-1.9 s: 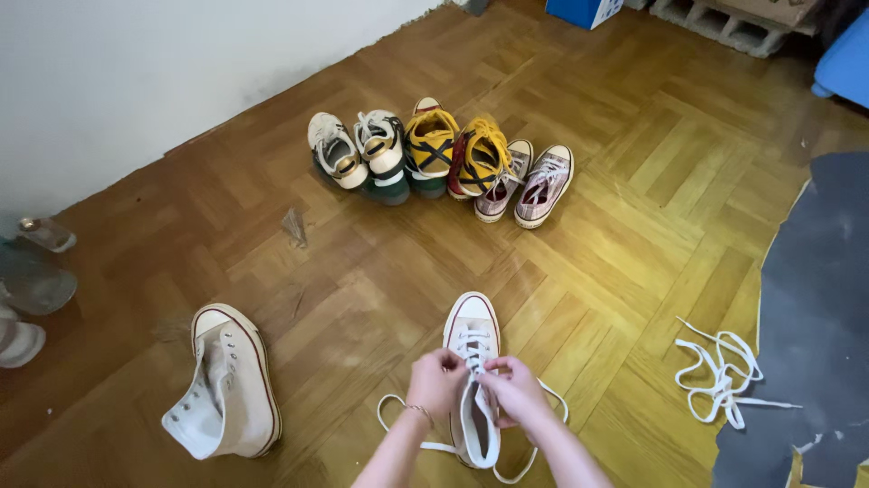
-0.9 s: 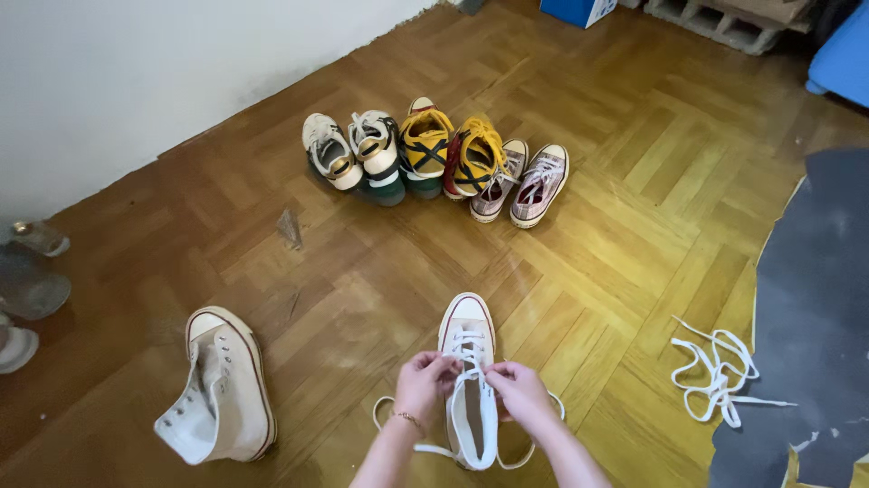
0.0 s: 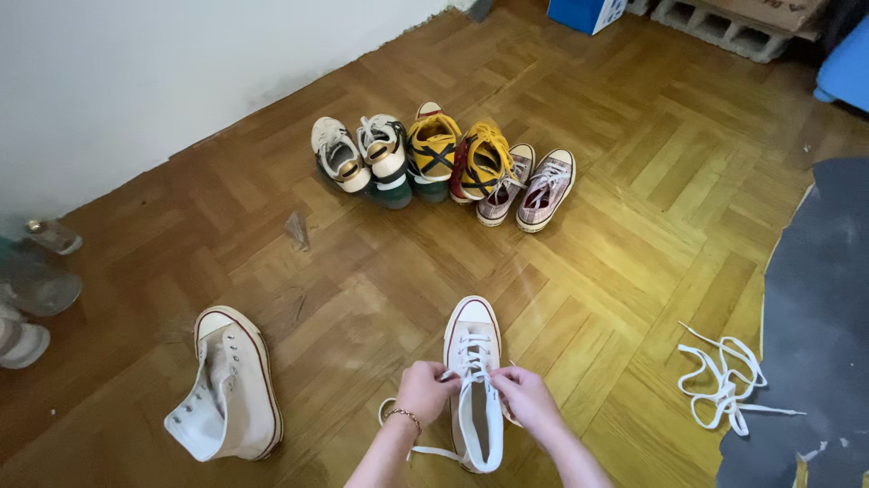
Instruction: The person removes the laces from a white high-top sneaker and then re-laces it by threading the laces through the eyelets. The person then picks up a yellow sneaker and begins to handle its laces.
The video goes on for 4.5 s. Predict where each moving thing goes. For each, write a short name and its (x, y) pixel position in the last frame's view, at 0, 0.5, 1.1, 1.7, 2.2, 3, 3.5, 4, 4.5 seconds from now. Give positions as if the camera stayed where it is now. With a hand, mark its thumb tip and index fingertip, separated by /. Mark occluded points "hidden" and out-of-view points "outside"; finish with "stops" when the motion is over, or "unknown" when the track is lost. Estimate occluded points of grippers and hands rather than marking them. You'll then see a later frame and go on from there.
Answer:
left hand: (460, 384)/(454, 379) (465, 377)/(457, 368) (462, 381)/(431, 345) (438, 382)/(432, 375) (462, 376)/(464, 371) (445, 377)/(442, 369) (421, 379)/(415, 380) (473, 392)/(458, 376) (442, 396)/(427, 380)
right hand: (493, 375)/(488, 376) (493, 375)/(489, 378) (493, 376)/(488, 379) (492, 376)/(488, 378) (492, 378)/(488, 377) (495, 385)/(490, 384) (492, 383)/(489, 385) (488, 387)/(494, 373) (518, 385)/(526, 383)

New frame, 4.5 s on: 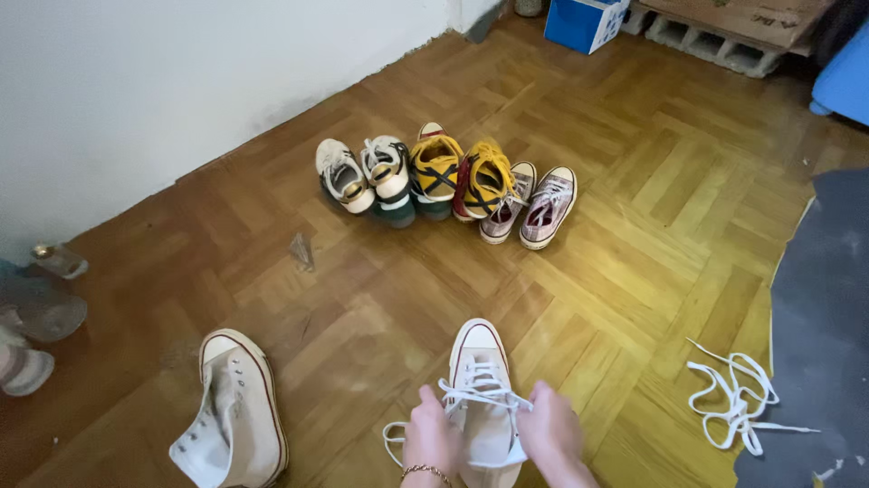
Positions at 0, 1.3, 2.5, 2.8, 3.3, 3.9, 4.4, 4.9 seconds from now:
left hand: (448, 420)/(432, 403) (462, 415)/(457, 408) (469, 416)/(460, 410) (472, 423)/(461, 410) (468, 425)/(455, 421) (462, 410)/(461, 399) (413, 416)/(402, 397) (474, 406)/(462, 415)
right hand: (524, 407)/(532, 405) (524, 396)/(526, 400) (523, 403)/(522, 379) (513, 400)/(514, 399) (523, 404)/(522, 403) (500, 408)/(503, 403) (506, 409)/(509, 402) (513, 402)/(511, 383)

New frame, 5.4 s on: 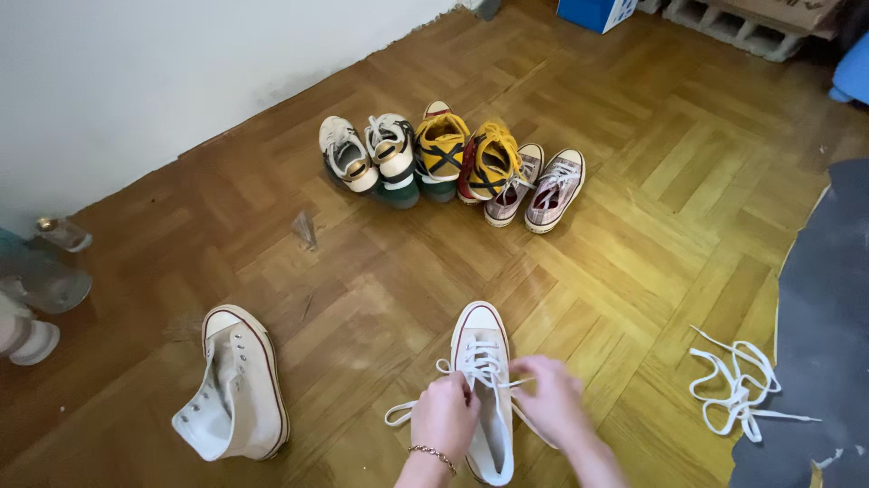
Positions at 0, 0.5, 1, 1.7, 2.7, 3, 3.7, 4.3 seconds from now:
left hand: (474, 394)/(465, 398) (474, 394)/(464, 399) (464, 372)/(456, 369) (465, 376)/(447, 395) (460, 364)/(465, 349) (469, 384)/(459, 380) (442, 368)/(438, 358) (459, 390)/(457, 389)
right hand: (514, 389)/(512, 366) (506, 400)/(508, 392) (537, 382)/(537, 354) (499, 378)/(511, 401) (511, 347)/(509, 342) (493, 390)/(496, 387) (514, 380)/(509, 360) (499, 387)/(497, 383)

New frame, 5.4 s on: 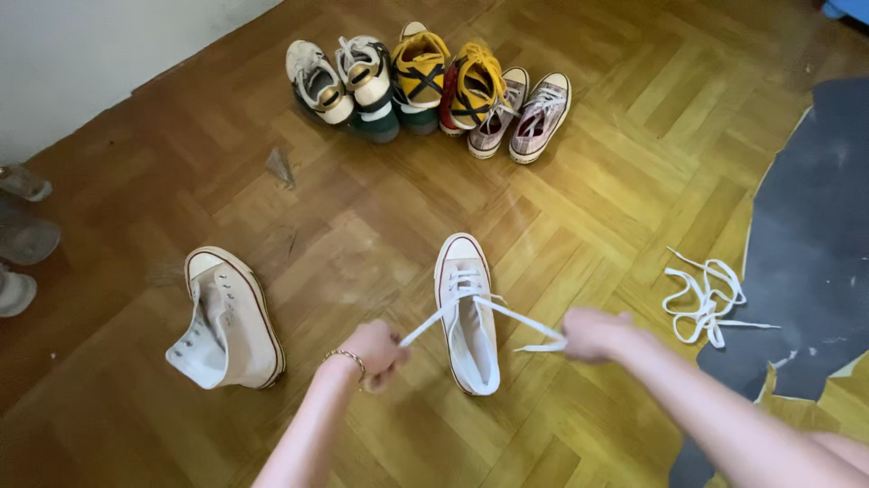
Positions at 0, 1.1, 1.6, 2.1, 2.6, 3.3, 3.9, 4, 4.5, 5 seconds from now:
white shoelace: (466, 293) (464, 286) (474, 286) (475, 282) (477, 283) (401, 290) (471, 283) (476, 282) (473, 282) (468, 283)
left hand: (402, 356)/(393, 368) (450, 300)/(452, 296) (468, 294)/(469, 295) (472, 289)/(470, 280) (472, 288)/(475, 275) (471, 283)/(467, 282) (457, 268)/(460, 265) (452, 261)/(454, 255) (451, 272)/(458, 275) (446, 285)/(452, 281)
right hand: (568, 353)/(571, 352) (480, 314)/(484, 306) (482, 322)/(488, 311) (482, 320)/(486, 319) (481, 317)/(485, 312) (482, 316)/(485, 315) (486, 328)/(492, 320) (486, 328)/(491, 320) (486, 333)/(483, 293) (481, 334)/(483, 307)

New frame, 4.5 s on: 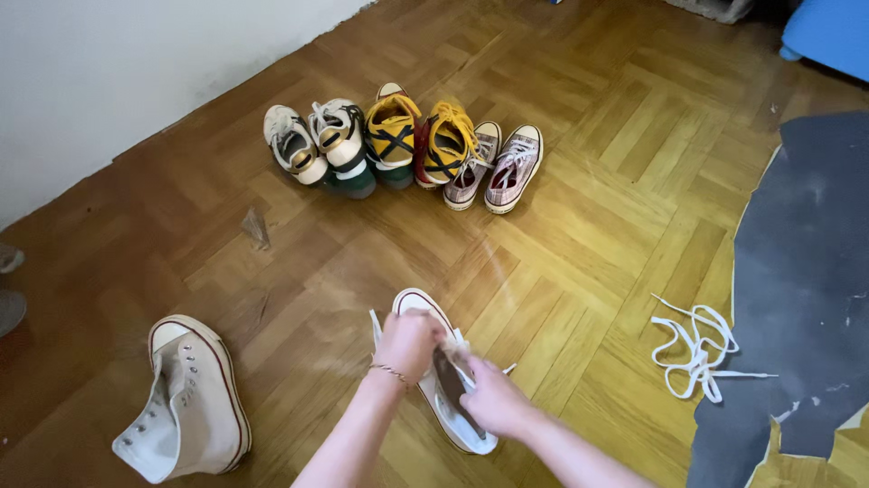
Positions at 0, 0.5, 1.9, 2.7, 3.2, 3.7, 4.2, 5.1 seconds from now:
white shoelace: (452, 343) (448, 343) (458, 352) (452, 347) (382, 349) (382, 345) (380, 330) (437, 337)
left hand: (430, 333)/(438, 337) (426, 347)/(433, 342) (444, 349)/(447, 348) (436, 343)/(443, 337) (441, 352)/(452, 341) (440, 344)/(448, 332) (432, 341)/(447, 320) (424, 325)/(427, 317)
right hand: (468, 397)/(465, 353) (465, 397)/(468, 365) (468, 372)/(472, 370) (467, 371)/(470, 367) (464, 374)/(471, 370) (466, 371)/(472, 369) stops

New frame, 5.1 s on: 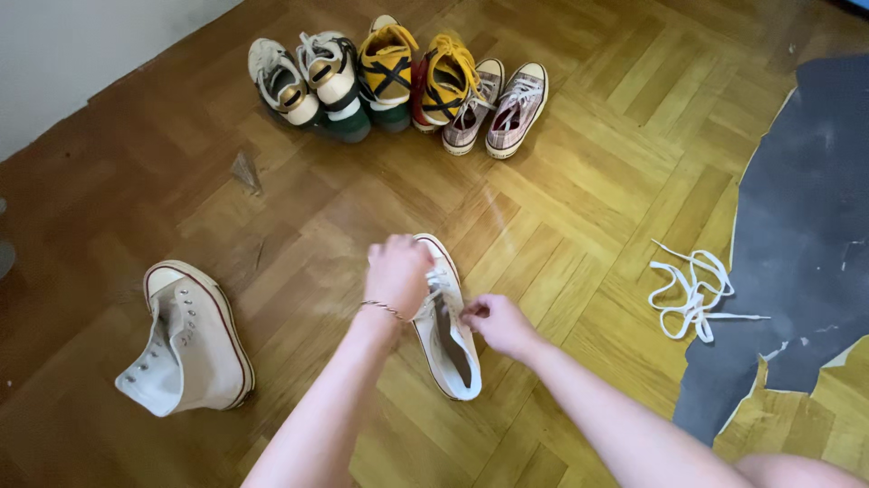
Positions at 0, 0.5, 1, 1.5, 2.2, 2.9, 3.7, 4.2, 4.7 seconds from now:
white shoelace: (433, 286) (440, 288) (416, 305) (378, 315) (385, 310) (421, 297) (414, 295) (424, 286) (418, 292)
left hand: (420, 274)/(423, 266) (435, 282)/(439, 277) (407, 314)/(402, 316) (449, 326)/(442, 336) (438, 335)/(429, 340) (428, 325)/(420, 315) (427, 320)/(420, 321) stops
right hand: (462, 316)/(464, 317) (464, 314)/(461, 308) (443, 298)/(435, 294) (437, 305)/(428, 302) (437, 299)/(431, 294) (437, 290)/(438, 289) (436, 275)/(435, 281) (440, 259)/(444, 267) (409, 268)/(418, 284)

